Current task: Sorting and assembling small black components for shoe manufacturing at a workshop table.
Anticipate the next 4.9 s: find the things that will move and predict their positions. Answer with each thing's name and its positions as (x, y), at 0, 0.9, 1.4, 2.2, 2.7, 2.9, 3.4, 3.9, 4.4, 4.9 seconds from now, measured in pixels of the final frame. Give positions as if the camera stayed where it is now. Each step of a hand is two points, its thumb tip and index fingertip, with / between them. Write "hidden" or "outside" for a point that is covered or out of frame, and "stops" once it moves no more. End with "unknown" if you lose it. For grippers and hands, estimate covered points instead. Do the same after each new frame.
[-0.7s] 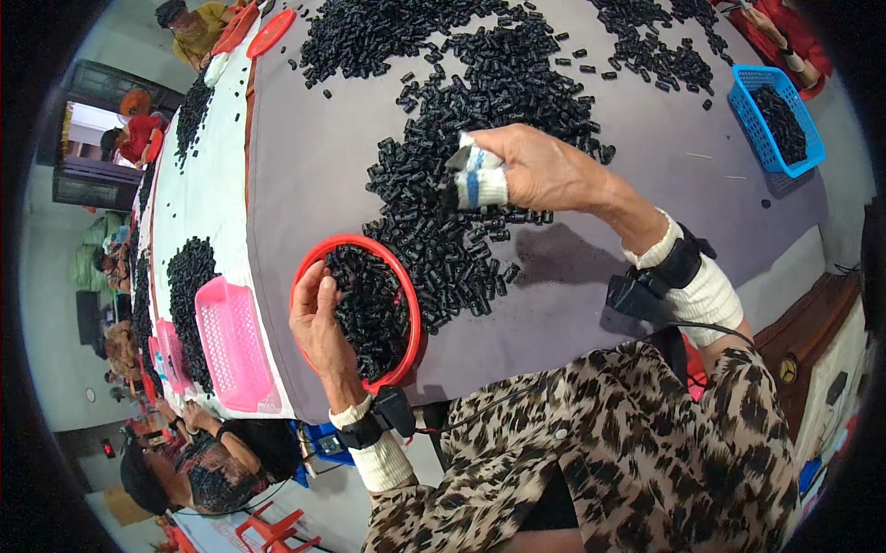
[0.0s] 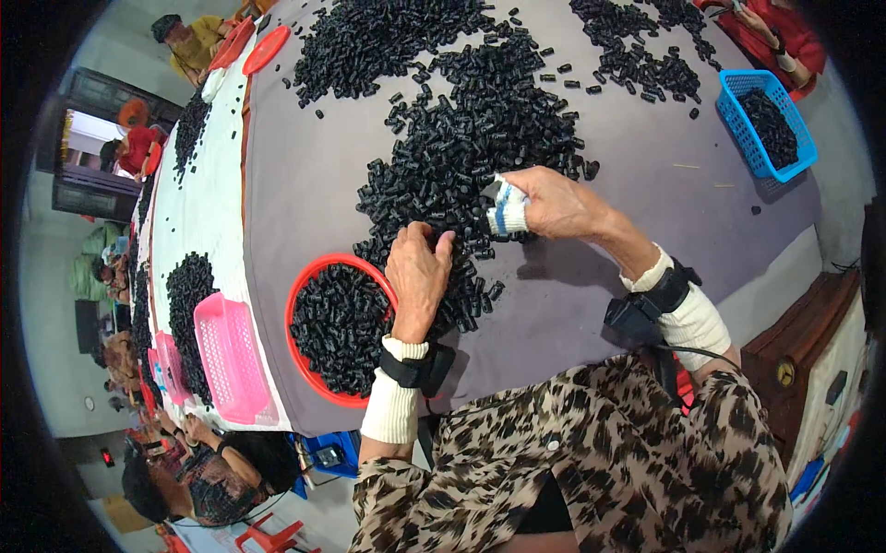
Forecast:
small blade with cloth-wrapped handle: (497, 188) (385, 216) (324, 220) (331, 241) (350, 242) (353, 246) (355, 228) (361, 221) (358, 250) (367, 248)
small black cylindrical component: hidden (353, 252) (309, 257) (315, 270) (338, 272) (340, 273) (343, 259) (347, 257) (351, 273) (362, 271)
left hand: (443, 232)/(425, 233) (331, 255)/(339, 228) (298, 274)/(297, 251) (298, 277)/(302, 246) (310, 273)/(321, 242) (312, 275)/(325, 244) (313, 262)/(327, 236) (329, 262)/(336, 227) (330, 280)/(335, 243) (338, 272)/(345, 239)
right hand: (509, 214)/(508, 215) (375, 280)/(390, 241) (326, 283)/(332, 244) (337, 307)/(346, 256) (355, 304)/(371, 255) (360, 307)/(375, 258) (356, 287)/(371, 248) (359, 278)/(377, 235) (366, 302)/(385, 257) (376, 299)/(395, 260)

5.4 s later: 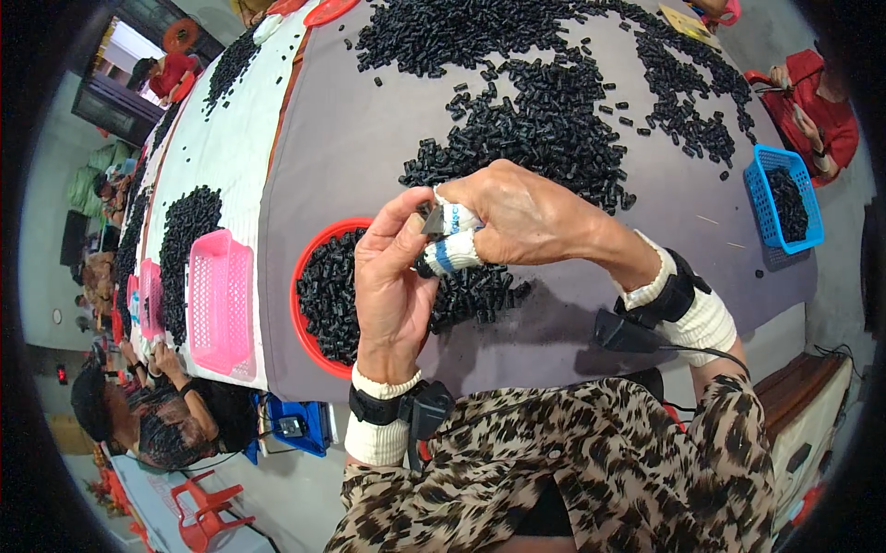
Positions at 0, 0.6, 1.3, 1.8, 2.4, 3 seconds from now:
small blade with cloth-wrapped handle: (443, 218) (442, 205) (446, 211) (449, 211) (453, 204) (450, 212)
left hand: (409, 226)/(416, 190) (404, 224)/(417, 189) (410, 223)/(421, 190) (413, 224)/(425, 191) (434, 217)/(436, 192) (410, 222)/(427, 195)
right hand: (447, 249)/(461, 227) (445, 262)/(462, 227) (443, 259)/(459, 233) (449, 260)/(462, 233) (448, 252)/(457, 226) (444, 268)/(458, 233)

